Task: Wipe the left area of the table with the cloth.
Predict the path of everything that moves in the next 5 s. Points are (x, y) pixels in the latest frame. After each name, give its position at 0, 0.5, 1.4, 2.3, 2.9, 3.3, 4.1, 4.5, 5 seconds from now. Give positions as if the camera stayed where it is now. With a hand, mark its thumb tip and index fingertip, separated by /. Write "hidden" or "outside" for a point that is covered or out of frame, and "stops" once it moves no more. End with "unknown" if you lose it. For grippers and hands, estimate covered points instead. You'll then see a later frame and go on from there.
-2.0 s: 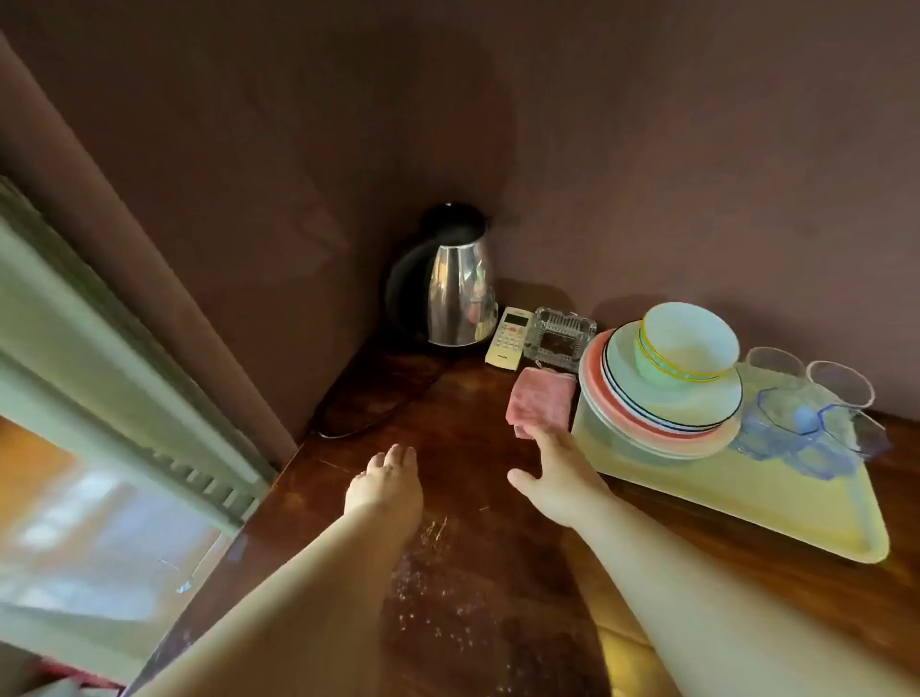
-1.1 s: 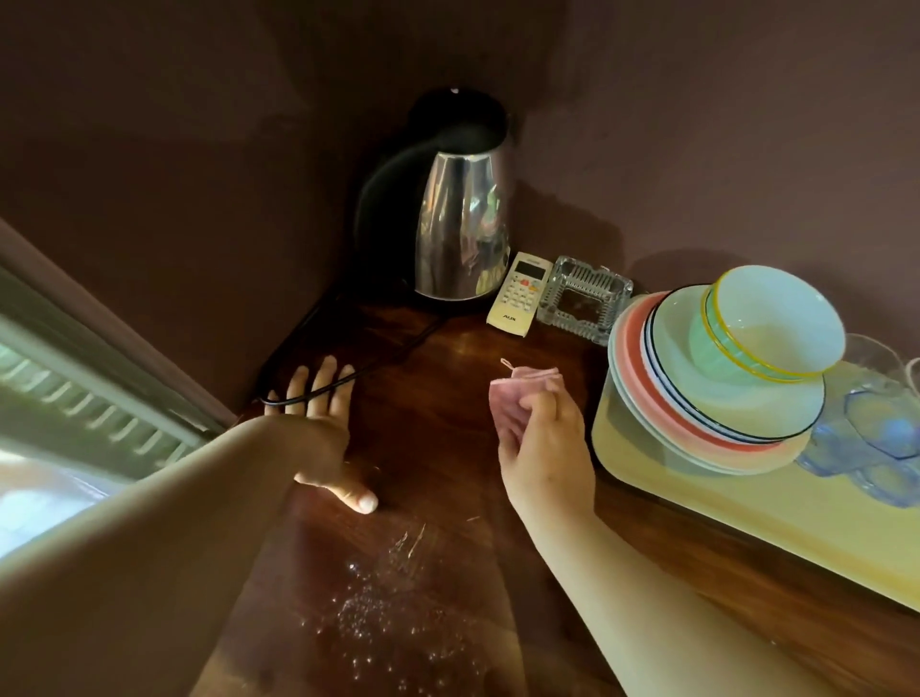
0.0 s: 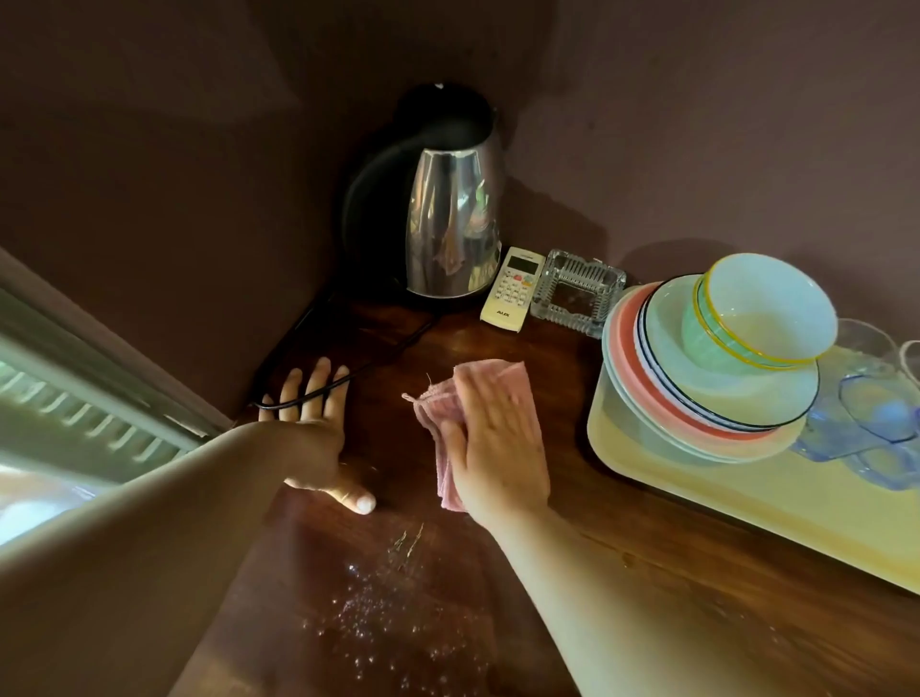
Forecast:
pink cloth: (477, 424) (535, 367) (500, 423) (417, 396) (386, 374) (369, 368) (370, 365) (374, 385) (382, 396)
right hand: (452, 412)/(466, 363) (510, 358)/(535, 323) (481, 420)/(490, 373) (390, 399)/(389, 357) (357, 379)/(355, 336) (344, 377)/(332, 330) (342, 377)/(327, 330) (345, 396)/(345, 348) (350, 400)/(360, 361)

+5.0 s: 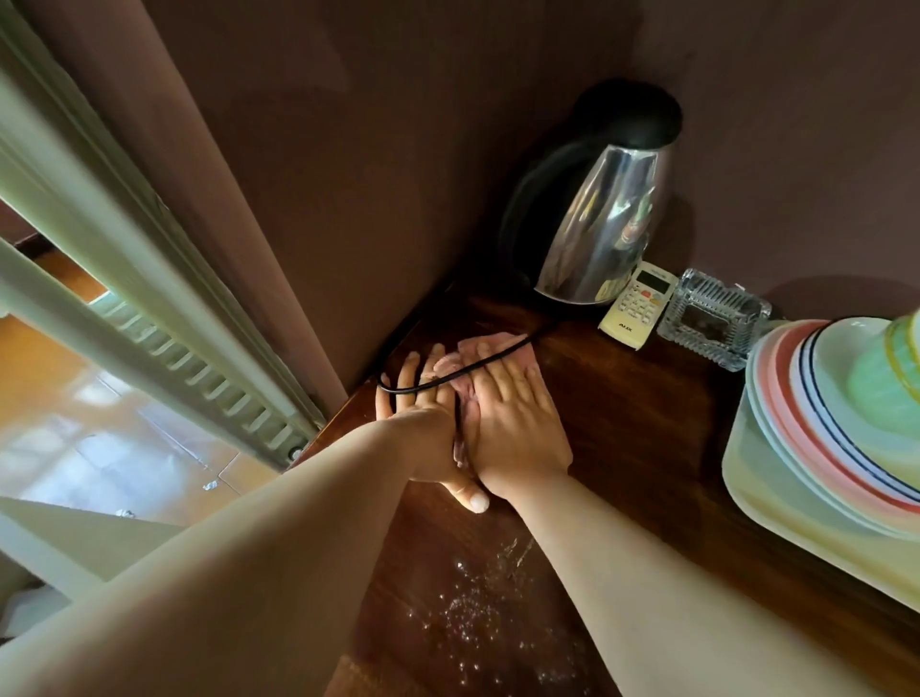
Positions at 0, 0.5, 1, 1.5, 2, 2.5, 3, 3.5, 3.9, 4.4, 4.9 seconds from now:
pink cloth: (500, 394) (519, 389) (556, 432) (594, 458) (639, 437) (658, 458) (671, 531) (603, 563) (548, 542) (485, 465) (459, 381)
left hand: (484, 513)/(443, 367) (487, 511)/(443, 358) (493, 512)/(451, 355) (493, 514)/(452, 356) (503, 511)/(451, 362) (503, 512)/(451, 363) (507, 515)/(456, 360) (501, 515)/(456, 358) (390, 448)/(340, 393) (359, 429)/(313, 429) (359, 429)/(312, 426)
right hand: (469, 393)/(474, 355) (489, 385)/(491, 344) (525, 435)/(542, 378) (571, 460)/(587, 408) (617, 422)/(649, 384) (638, 450)/(659, 404) (651, 529)/(666, 472) (576, 573)/(592, 508) (522, 556)/(533, 488) (460, 474)/(460, 413) (430, 383)/(440, 330)

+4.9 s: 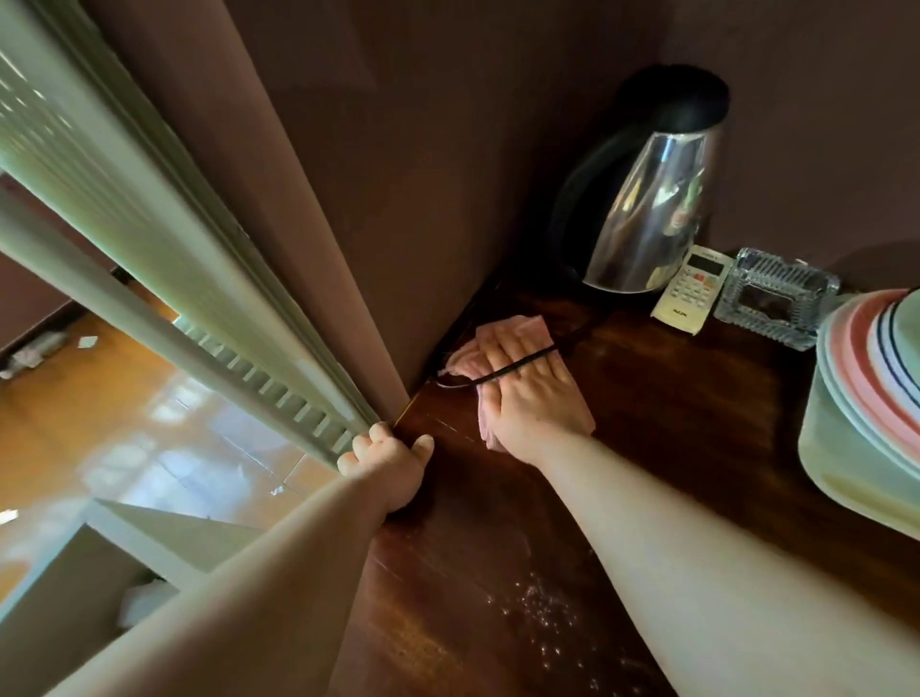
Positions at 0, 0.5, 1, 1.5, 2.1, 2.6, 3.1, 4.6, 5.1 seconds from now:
pink cloth: (515, 377) (498, 371) (470, 436) (462, 468) (430, 458) (388, 512) (351, 591) outside outside
left hand: (422, 428)/(377, 427) (420, 431)/(378, 430) (420, 434)/(380, 430) (394, 401)/(404, 417) (229, 555)/(267, 570) (228, 560)/(259, 584) (227, 555)/(263, 575) outside/(314, 631) (244, 625)/(229, 568)
right hand: (487, 380)/(492, 329) (464, 378)/(469, 329) (440, 449)/(431, 396) (418, 480)/(419, 417) (402, 465)/(395, 409) (352, 527)/(352, 462) (316, 628)/(313, 544) outside/(263, 689) outside

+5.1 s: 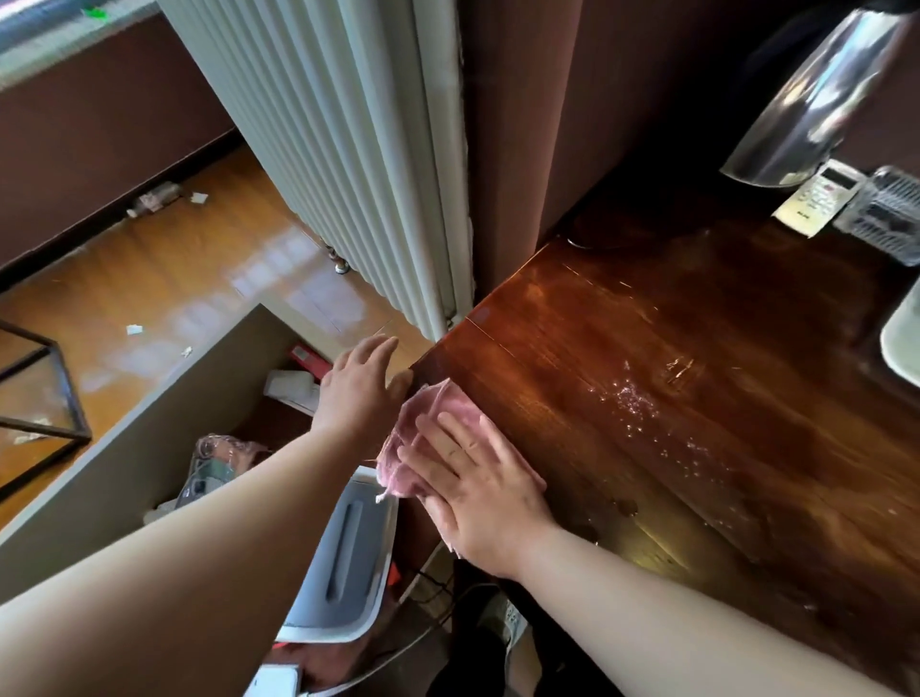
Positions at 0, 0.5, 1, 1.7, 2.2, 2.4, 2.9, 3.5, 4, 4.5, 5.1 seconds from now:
pink cloth: (446, 448) (478, 469) (541, 420) (624, 361) (650, 377) (645, 374) (685, 364) (708, 417) (749, 426) (873, 428) (861, 466)
left hand: (406, 369)/(393, 335) (459, 359)/(458, 329) (485, 329)/(491, 309) (561, 339)/(558, 319) (575, 344)/(558, 314) stops
right hand: (425, 491)/(402, 434) (466, 514)/(457, 443) (514, 443)/(515, 383) (604, 377)/(615, 328) (630, 386)/(655, 344) (620, 366)/(629, 324) (670, 350)/(688, 312) (695, 409)/(700, 368) (750, 416)/(745, 376) (867, 410)/(892, 383) (846, 449)/(871, 418)

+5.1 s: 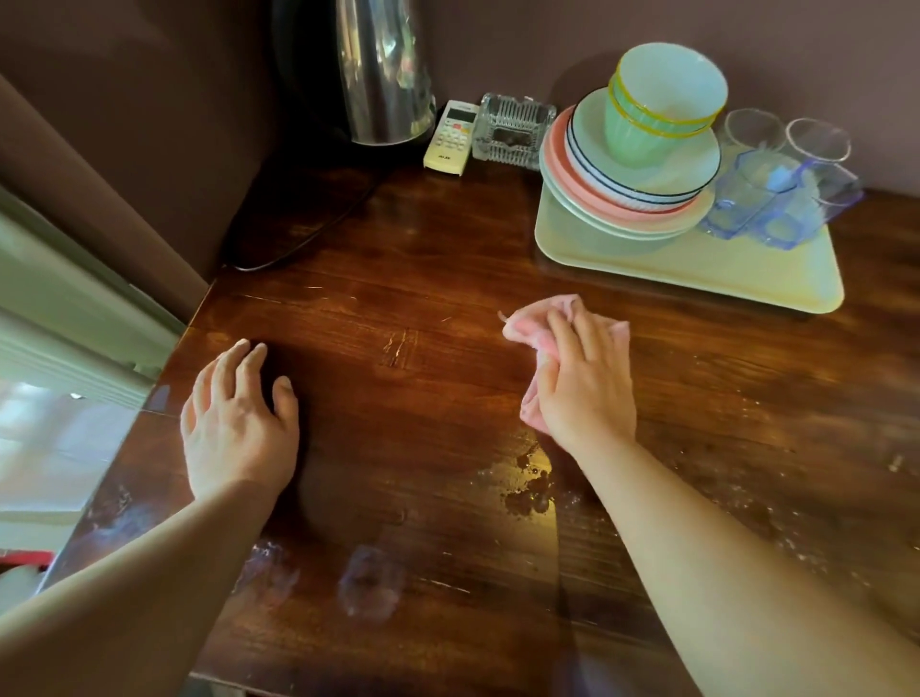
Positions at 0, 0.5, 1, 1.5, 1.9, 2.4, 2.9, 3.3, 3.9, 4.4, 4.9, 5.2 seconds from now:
pink cloth: (566, 354) (567, 387) (551, 417) (533, 409) (502, 412) (474, 429) (427, 492) (407, 513) (330, 525) (286, 584) (302, 642) (330, 640)
left hand: (276, 376)/(254, 347) (277, 377)/(253, 347) (277, 375)/(254, 346) (277, 375)/(254, 346) (277, 375)/(254, 346) (275, 374)/(253, 344) (277, 373)/(253, 344) (278, 375)/(254, 343) (273, 400)/(238, 339) (270, 452)/(193, 391) (268, 456)/(195, 395) (263, 450)/(191, 401)
right hand: (548, 347)/(558, 310) (552, 382)/(548, 343) (543, 415)/(529, 370) (520, 403)/(515, 357) (487, 408)/(485, 362) (453, 433)/(451, 380) (414, 502)/(403, 443) (395, 531)/(379, 469) (312, 542)/(291, 477) (266, 618)/(229, 555) outside/(241, 635) (318, 681)/(289, 609)

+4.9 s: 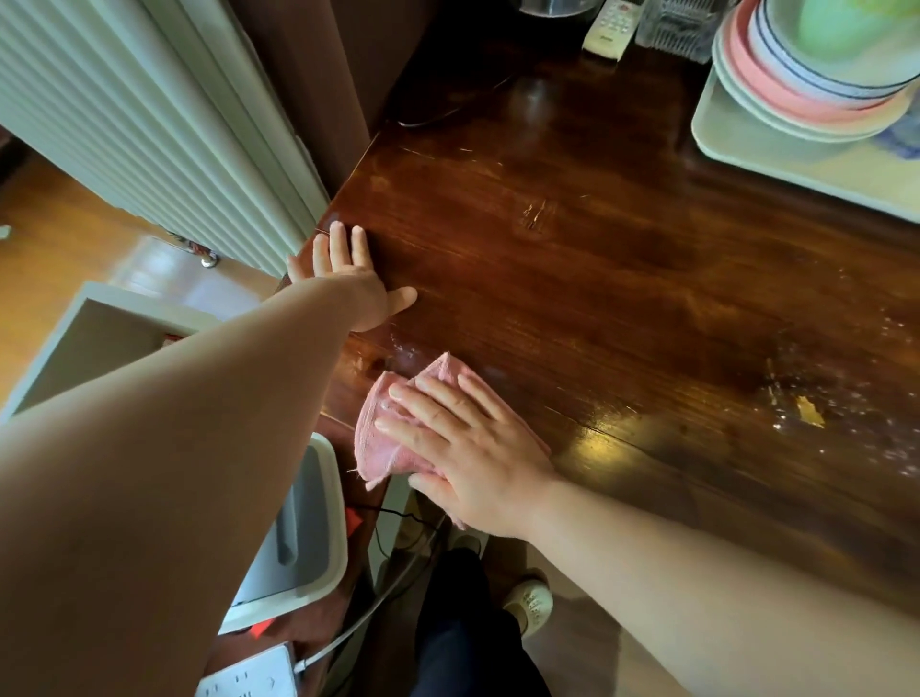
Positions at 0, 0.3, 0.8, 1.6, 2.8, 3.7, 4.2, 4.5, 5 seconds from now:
pink cloth: (431, 428) (455, 430) (564, 444) (656, 457) (744, 411) (786, 305) (812, 256) (830, 251) (874, 268)
left hand: (411, 289)/(358, 226) (409, 281)/(355, 229) (534, 313)/(502, 256) (569, 318)/(546, 262) (638, 317)/(611, 263) (722, 233)/(716, 183) (754, 241)/(739, 212) (750, 245)/(733, 215) (745, 247)/(733, 215)
right hand: (417, 468)/(387, 410) (444, 455)/(424, 401) (558, 457)/(540, 402) (647, 464)/(637, 407) (740, 417)/(728, 366) (777, 299)/(774, 256) (800, 252)/(804, 212) (825, 237)/(827, 202) (874, 258)/(872, 228)

